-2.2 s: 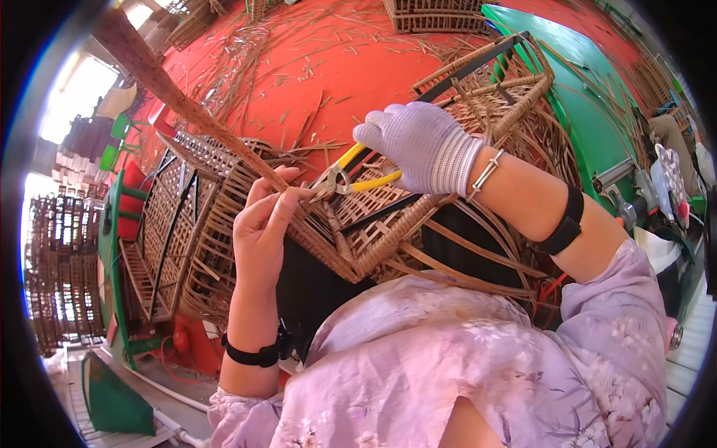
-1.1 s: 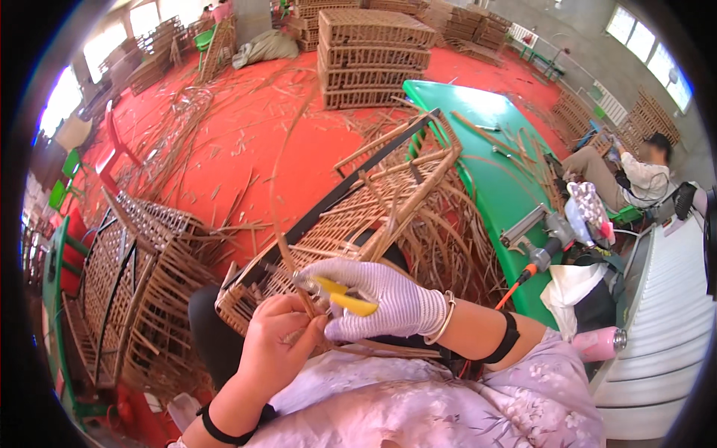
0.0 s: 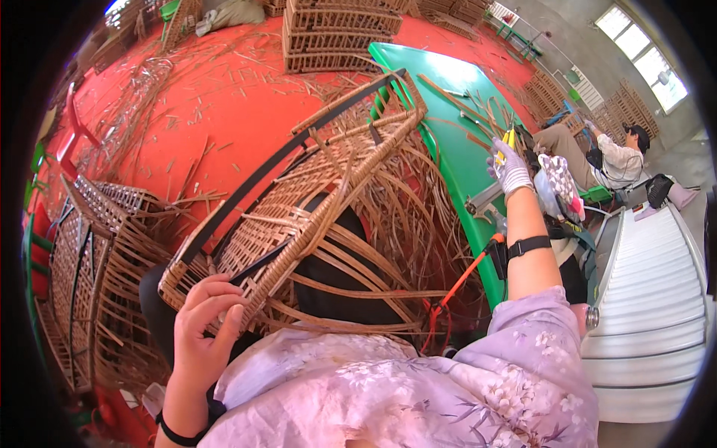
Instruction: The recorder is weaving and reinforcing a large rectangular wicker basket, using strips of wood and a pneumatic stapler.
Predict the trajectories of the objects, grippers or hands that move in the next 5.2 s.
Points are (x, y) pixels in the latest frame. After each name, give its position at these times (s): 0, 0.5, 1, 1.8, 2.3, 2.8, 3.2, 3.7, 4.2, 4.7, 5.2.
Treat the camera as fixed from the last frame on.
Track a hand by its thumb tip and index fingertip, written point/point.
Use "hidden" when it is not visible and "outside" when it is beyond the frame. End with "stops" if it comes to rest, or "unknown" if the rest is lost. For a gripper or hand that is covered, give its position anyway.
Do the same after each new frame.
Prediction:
wicker basket with black metal frame: (297, 202) (312, 215) (297, 225) (259, 243) (263, 236) (247, 228) (251, 226) (263, 217) (270, 223) stops
yellow-handled cutters: (510, 139) (540, 160) (540, 224) (524, 251) stops
flat wicker weaving strip: (342, 326) (342, 326) (342, 326) (342, 326) (352, 316) (323, 226) (211, 239) (233, 281) (226, 281) stops
left hand: (239, 309)/(240, 304) (199, 306)/(204, 301) (183, 296)/(173, 264) (197, 296)/(178, 260) (191, 293)/(173, 260) (192, 295)/(165, 264) (192, 298)/(164, 263) (187, 282)/(179, 253) (178, 275)/(181, 253) (184, 271)/(186, 254) (175, 274)/(179, 257)
right hand: (494, 137)/(494, 145) (527, 163)/(546, 165) (527, 222)/(549, 227) (535, 189)/(542, 178) (299, 310)/(278, 306) (218, 310)/(212, 302) (203, 271)/(206, 271) (198, 270)/(206, 271) (204, 273)/(201, 253) (201, 271)/(197, 259) (191, 274)/(194, 267)

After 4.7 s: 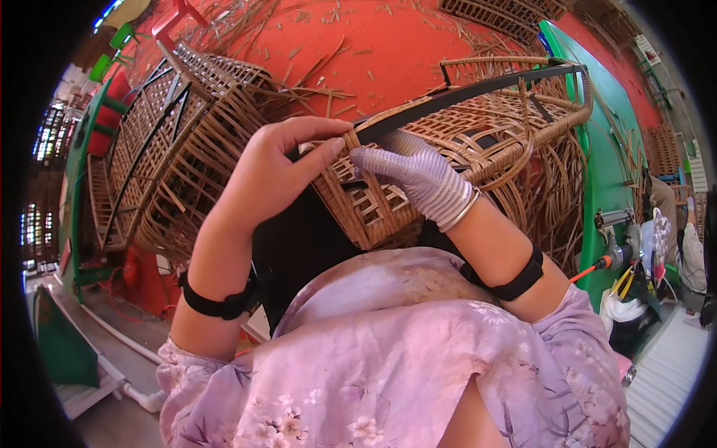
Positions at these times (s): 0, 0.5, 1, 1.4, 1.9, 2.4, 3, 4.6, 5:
wicker basket with black metal frame: (454, 140) (453, 137) (446, 134) (445, 135) (455, 140) (461, 135) (469, 139) (470, 134) (463, 134)
flat wicker weaving strip: (367, 177) (365, 175) (362, 165) (362, 167) (359, 165) (352, 159) (349, 160) (348, 163) (358, 178)
left hand: (337, 147)/(343, 130) (321, 146)/(329, 130) (337, 163)/(317, 151) (340, 173)/(315, 148) (309, 179)/(322, 157) (303, 180)/(324, 159) (303, 181)/(326, 160) (318, 161)/(316, 143) (334, 155)/(346, 127)
right hand: (357, 156)/(347, 141) (346, 153)/(340, 149) (348, 153)/(338, 154) (349, 154)/(340, 148) (348, 151)/(335, 148) (344, 155)/(334, 151) (339, 156)/(333, 154) (343, 158)/(334, 153) (348, 157)/(340, 153)

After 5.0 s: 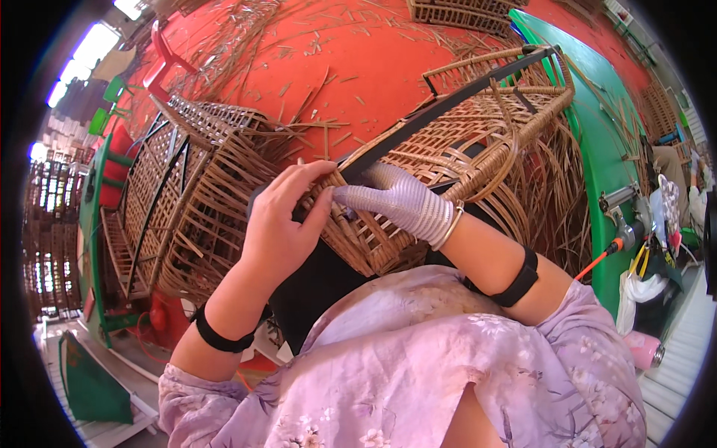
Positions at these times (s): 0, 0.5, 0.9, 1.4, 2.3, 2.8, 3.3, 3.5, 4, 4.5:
wicker basket with black metal frame: (443, 151) (441, 150) (445, 149) (447, 150) (425, 157) (441, 152) (444, 148) (448, 149) (444, 152) (448, 142)
flat wicker weaving strip: (353, 211) (358, 201) (352, 200) (356, 205) (348, 182) (331, 162) (359, 196) stops
left hand: (324, 195)/(330, 167) (333, 194)/(333, 168) (333, 190)/(333, 166) (340, 182)/(332, 166) (347, 189)/(327, 179) (348, 188)/(336, 171) (349, 184)/(337, 169) (351, 185)/(338, 170) (353, 184)/(342, 174) (349, 194)/(339, 167)
right hand: (336, 194)/(331, 189) (350, 180)/(339, 184) (350, 179)/(338, 181) (352, 188)/(347, 184) (328, 157)/(339, 142) (330, 143)/(335, 126) (375, 184)/(370, 175) (366, 185)/(358, 177) (358, 190)/(351, 179) (369, 171)/(374, 204)

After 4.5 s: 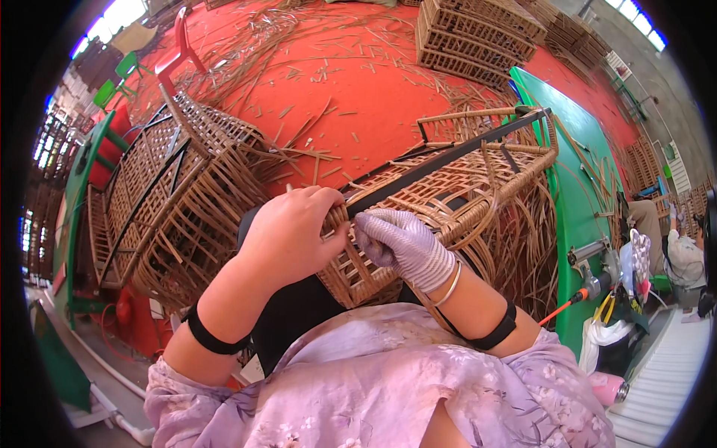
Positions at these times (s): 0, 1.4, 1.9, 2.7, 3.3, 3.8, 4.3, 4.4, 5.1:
wicker basket with black metal frame: (437, 196) (424, 204) (413, 202) (420, 198) (421, 199) (428, 198) (427, 196) (426, 201) (389, 192)
flat wicker weaving strip: (350, 233) (379, 209) (356, 206) (348, 216) (369, 223) (352, 224) (358, 221) (363, 215) (365, 219)
left hand: (342, 231)/(337, 205) (352, 184)/(323, 202) (353, 184)/(327, 207) (341, 186)/(331, 192) (343, 221)/(340, 208) (344, 221)/(341, 205) (352, 227)/(339, 204) (350, 226)/(337, 205) (354, 230)/(341, 213)
right hand: (364, 213)/(363, 243) (378, 209)/(376, 192) (376, 208)/(373, 191) (358, 223)/(358, 211) (376, 230)/(371, 209) (365, 232)/(362, 219) (374, 223)/(368, 216) (378, 215)/(368, 214) (378, 200)/(375, 211)

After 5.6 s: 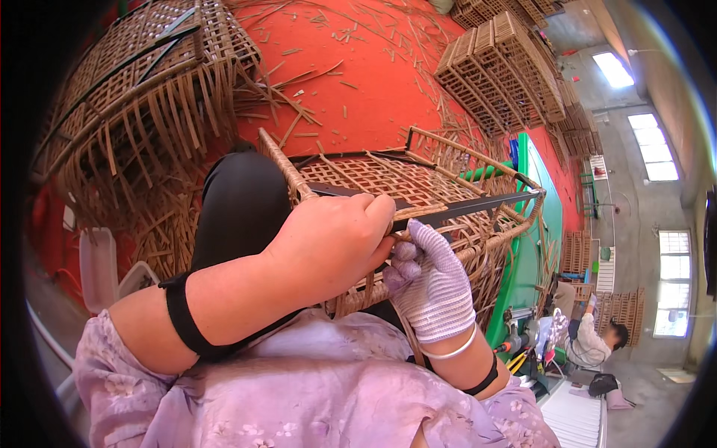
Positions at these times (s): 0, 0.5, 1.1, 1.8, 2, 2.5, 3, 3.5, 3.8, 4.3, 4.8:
wicker basket with black metal frame: (414, 202) (414, 208) (420, 234) stops
flat wicker weaving strip: (400, 234) (408, 223) (401, 218) stops
right hand: (417, 223)/(415, 231) (431, 220)/(427, 223) (410, 228)/(419, 202) (412, 224)/(418, 200) (418, 223)/(418, 200) (418, 216)/(422, 200) (412, 223)/(423, 199) (418, 219)/(421, 201) (416, 210)/(422, 194) (415, 202)/(416, 201) (401, 195)/(405, 199)

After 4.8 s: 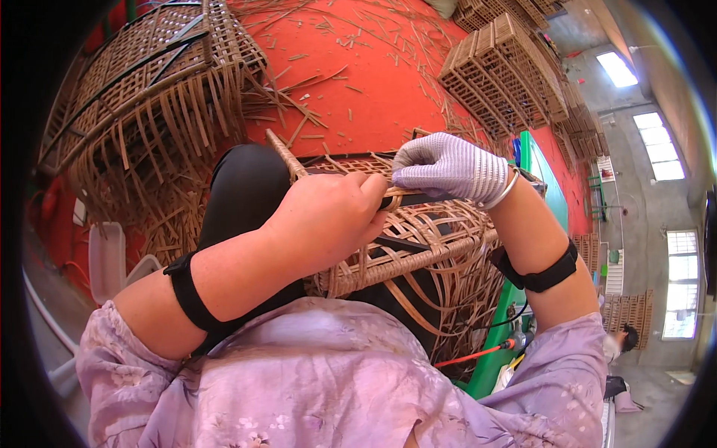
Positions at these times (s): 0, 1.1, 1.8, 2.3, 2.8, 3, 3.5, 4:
wicker basket with black metal frame: (412, 222) (415, 226) (447, 225) (450, 227) (451, 223) (449, 222) (439, 221) (438, 217)
flat wicker weaving strip: (394, 198) (391, 195) (382, 197) (382, 197) (380, 197) stops
left hand: (379, 216)/(364, 200) (380, 214)/(365, 198) (370, 210)/(366, 189) (372, 212)/(365, 188) (376, 208)/(367, 187) (376, 183)/(363, 177) (394, 160)/(371, 165) (398, 177)/(369, 179)
right hand: (395, 180)/(399, 185) (394, 204)/(411, 184) (392, 210)/(398, 203) (391, 211)/(401, 198) (382, 216)/(397, 197) stops

